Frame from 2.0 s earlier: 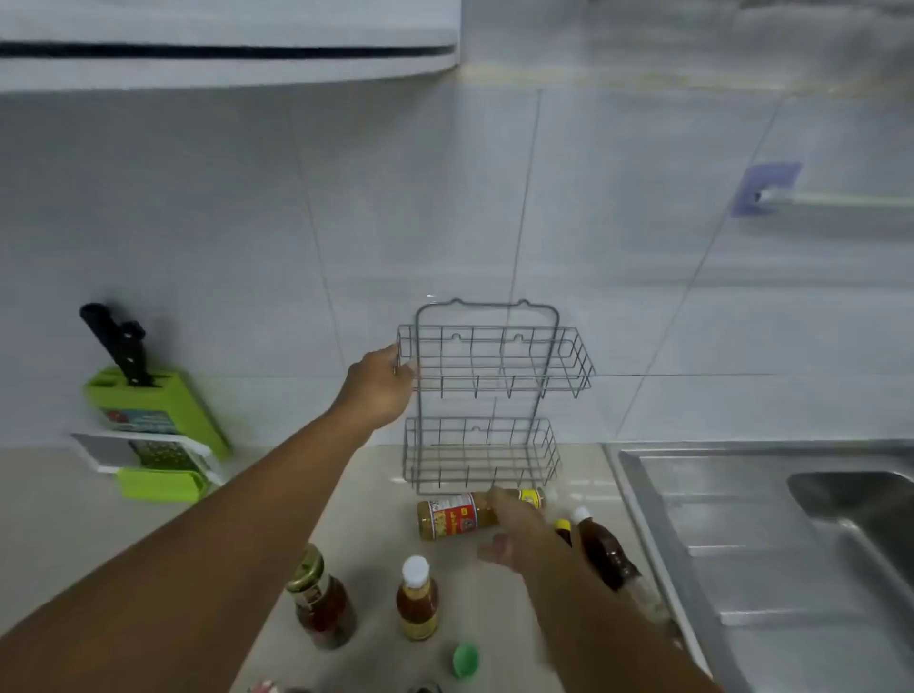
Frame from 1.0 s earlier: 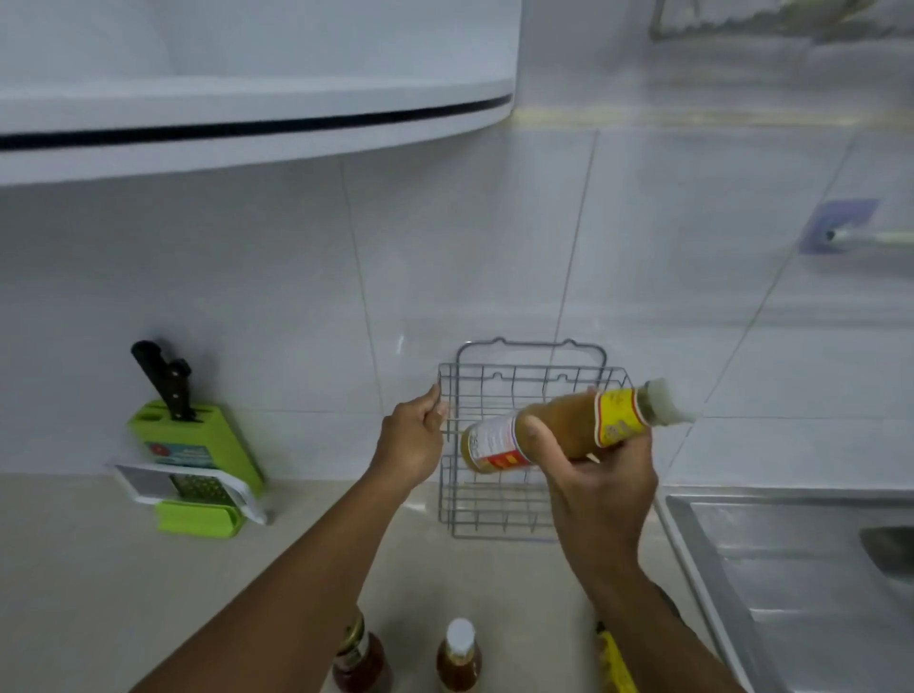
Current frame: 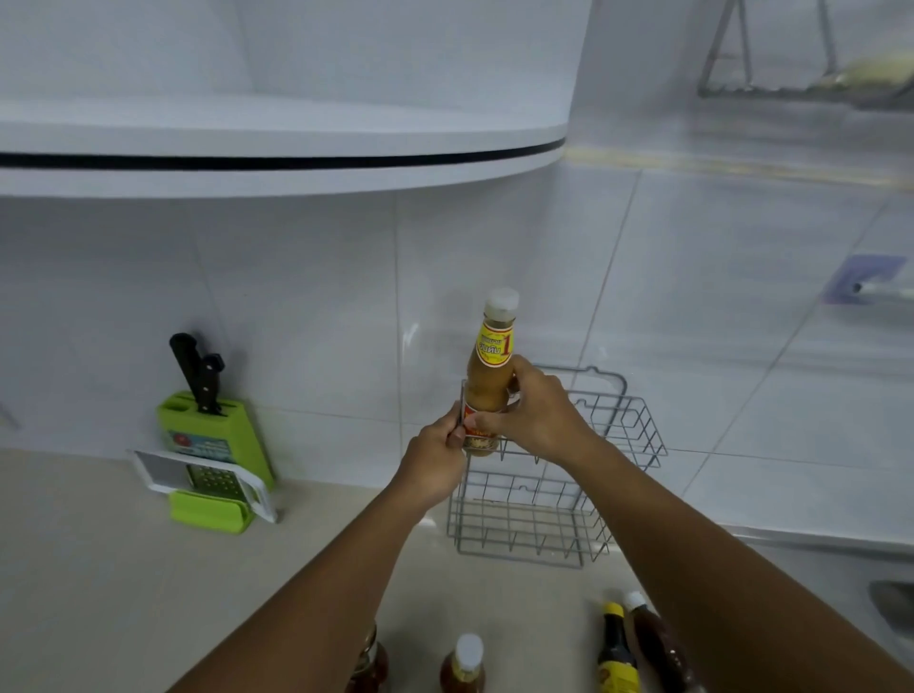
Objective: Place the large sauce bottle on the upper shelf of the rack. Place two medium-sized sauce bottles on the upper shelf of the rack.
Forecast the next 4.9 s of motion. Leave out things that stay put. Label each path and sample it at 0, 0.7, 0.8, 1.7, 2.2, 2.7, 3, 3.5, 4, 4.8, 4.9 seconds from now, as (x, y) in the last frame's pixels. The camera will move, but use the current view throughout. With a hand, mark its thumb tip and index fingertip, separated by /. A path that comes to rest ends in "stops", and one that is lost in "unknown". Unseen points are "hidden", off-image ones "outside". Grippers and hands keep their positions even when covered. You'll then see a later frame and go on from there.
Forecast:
dark sauce bottle with yellow cap and label: (617, 667) (617, 667) (617, 667) (642, 673) (613, 411) (561, 382) (552, 390) (541, 406) (536, 404) (529, 399) (529, 399)
brown sauce bottle with white cap and beige label: (660, 649) (660, 649) (660, 649) (681, 674) (699, 417) (602, 374) (583, 387) (568, 396) stops
left hand: (462, 419)/(468, 392) (565, 496)/(540, 496) (630, 526)/(613, 524) (668, 686)/(628, 641) (627, 387)/(609, 380) (580, 389)/(558, 350) (569, 387)/(552, 376) (550, 361)/(540, 354) (550, 362)/(538, 334) (294, 670)/(337, 613) outside/(348, 634)
right hand: (468, 423)/(488, 372) (636, 519)/(624, 505) (663, 575)/(653, 558) (695, 682)/outside (698, 431)/(682, 413) (582, 411)/(598, 368) (567, 430)/(577, 381) (556, 434)/(563, 388) (552, 448)/(563, 401) (349, 657)/(343, 589) (333, 666)/(338, 592)

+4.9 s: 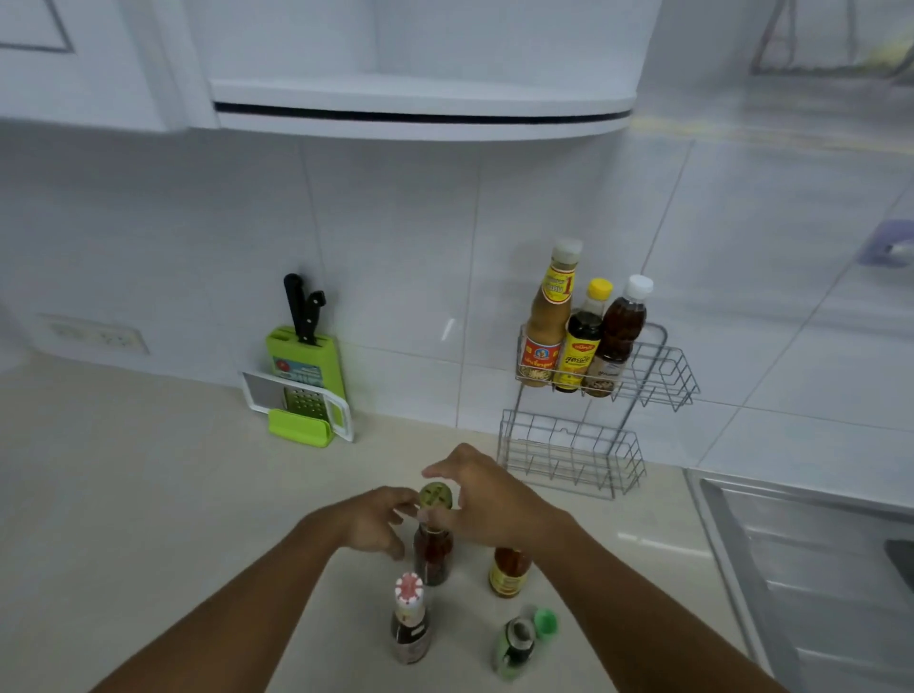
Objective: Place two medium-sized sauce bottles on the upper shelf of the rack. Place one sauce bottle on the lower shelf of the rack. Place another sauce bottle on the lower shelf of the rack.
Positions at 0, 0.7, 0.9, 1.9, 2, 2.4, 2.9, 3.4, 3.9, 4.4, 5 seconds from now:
red sauce bottle with gold cap: (434, 540) (431, 479) (428, 440) (500, 400) (512, 400) (548, 428) (531, 424) (519, 429) stops
left hand: (401, 559)/(423, 514) (428, 513)/(445, 495) (445, 466)/(456, 455) (518, 414)/(515, 394) (529, 427)/(530, 397) (495, 456)/(494, 415) (504, 456)/(517, 447) (498, 455)/(516, 440) (483, 451)/(495, 449) (487, 490)/(503, 466) (517, 583)/(509, 538)
right hand: (425, 513)/(424, 469) (479, 437)/(451, 413) (465, 357)/(485, 359) (561, 350)/(546, 377) (536, 385)/(532, 386) (549, 440)/(557, 413) (532, 425)/(541, 411) (514, 420)/(521, 406) (518, 434)/(526, 408) (544, 449)/(541, 417) (529, 544)/(526, 528)

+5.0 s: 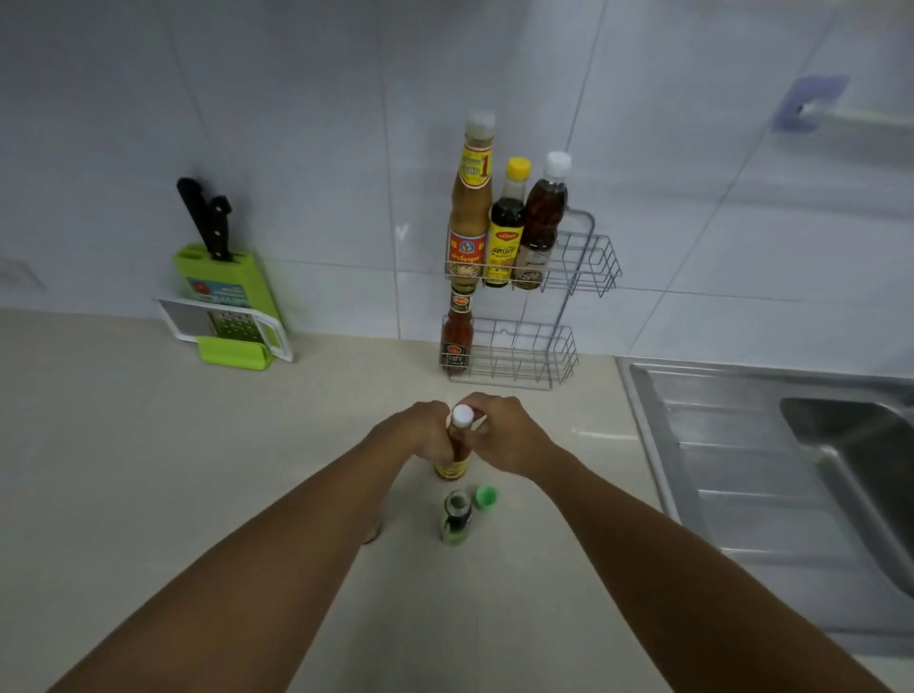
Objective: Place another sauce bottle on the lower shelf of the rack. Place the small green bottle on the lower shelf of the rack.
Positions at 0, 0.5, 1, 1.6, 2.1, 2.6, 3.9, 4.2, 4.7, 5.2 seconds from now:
small chili sauce bottle with white cap and yellow label: (456, 446) (475, 392) (487, 395) (519, 348) (510, 325) (490, 339) stops
small dark bottle with green label: (456, 517) (456, 517) (456, 517) (456, 517) (456, 517) hidden (454, 520) (459, 521) (483, 475) (487, 481)
green bottle cap: (486, 497) (486, 497) (486, 497) (486, 497) (486, 497) (486, 497) (482, 519) (499, 540) (523, 449) (531, 444)
left hand: (454, 463)/(448, 428) (503, 417)/(506, 392) (523, 415)/(518, 391) (499, 389)/(487, 317) (439, 361)/(435, 337) (438, 359)/(454, 345) (463, 562)/(458, 496) (478, 533)/(472, 496) (502, 495)/(499, 453) (514, 485)/(514, 476)
right hand: (462, 428)/(459, 415) (530, 316)/(518, 322) (544, 307)/(527, 326) (520, 327)/(522, 333) (506, 322)/(519, 307) (482, 328)/(496, 319) (488, 551)/(483, 523) (493, 554)/(500, 533) (529, 467)/(517, 434) (525, 445)/(525, 441)

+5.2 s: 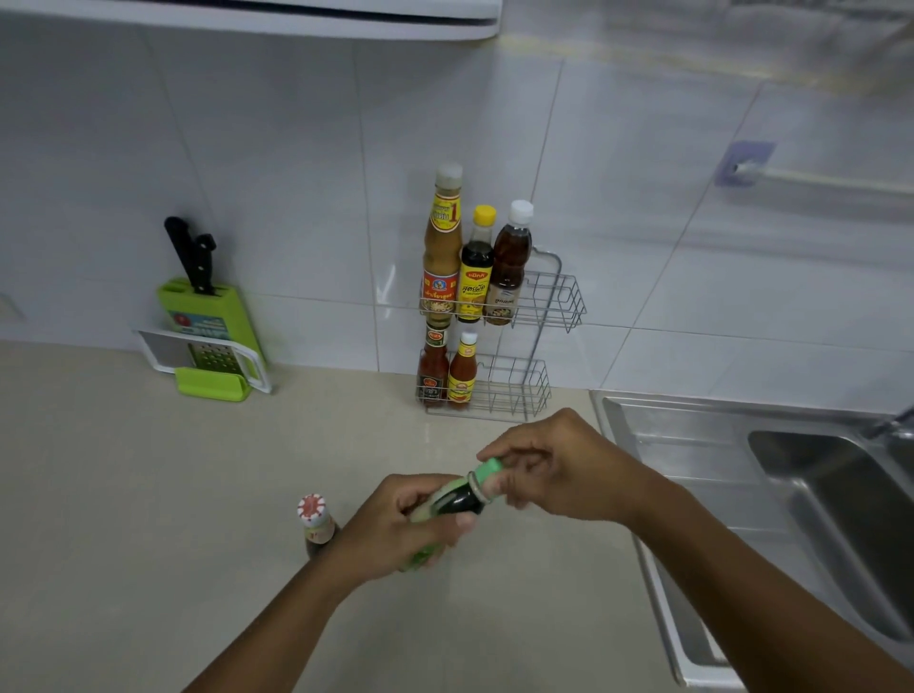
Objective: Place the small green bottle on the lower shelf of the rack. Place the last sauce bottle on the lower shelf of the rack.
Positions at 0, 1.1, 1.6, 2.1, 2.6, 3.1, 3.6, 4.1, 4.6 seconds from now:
small dark bottle with green label: (447, 512) (485, 487) (495, 449) (510, 356) (486, 379) stops
green bottle cap: (488, 474) hidden hidden (533, 346) (492, 358) stops
dark sauce bottle with red and white cap: (318, 530) (318, 530) (318, 530) (318, 530) (318, 530) (318, 530) (318, 530) (321, 536) (343, 495)
left hand: (473, 515)/(475, 507) (519, 495)/(509, 486) (525, 434)/(515, 427) (421, 387)/(416, 373) (425, 385)/(434, 390) (403, 392)/(403, 380) (286, 456)/(320, 443) (345, 569)/(344, 532) (349, 521)/(349, 506)
right hand: (482, 475)/(484, 472) (513, 428)/(531, 462) (514, 397)/(513, 429) (505, 350)/(514, 355) (477, 373)/(488, 375) (493, 408)/(506, 368) (410, 436)/(395, 399) (305, 526)/(306, 503) (375, 401)/(409, 430)

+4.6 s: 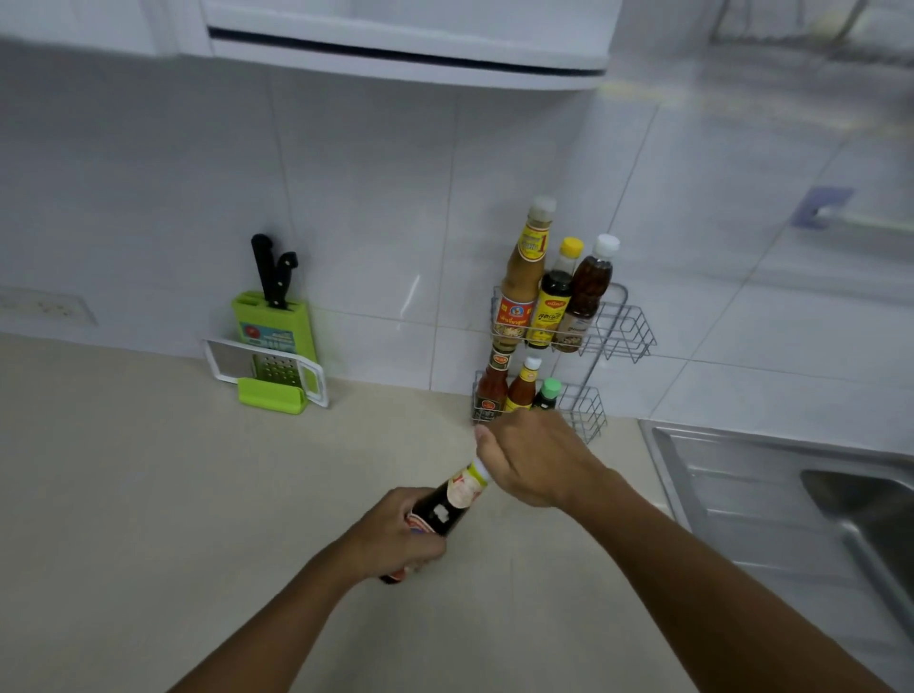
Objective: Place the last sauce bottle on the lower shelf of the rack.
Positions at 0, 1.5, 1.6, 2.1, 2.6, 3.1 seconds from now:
dark sauce bottle with red and white cap: (437, 516) (526, 465) (538, 458) (615, 392) (582, 393) (571, 400)
left hand: (443, 543)/(442, 528) (543, 494)/(519, 463) (559, 494)/(533, 461) (493, 432)/(477, 407) (498, 415)/(489, 392) (482, 434)/(473, 398)
right hand: (478, 424)/(504, 455) (562, 420)/(562, 450) (550, 439)/(548, 448) (614, 382)/(622, 393) (579, 392)/(588, 386) (567, 401)/(575, 385)

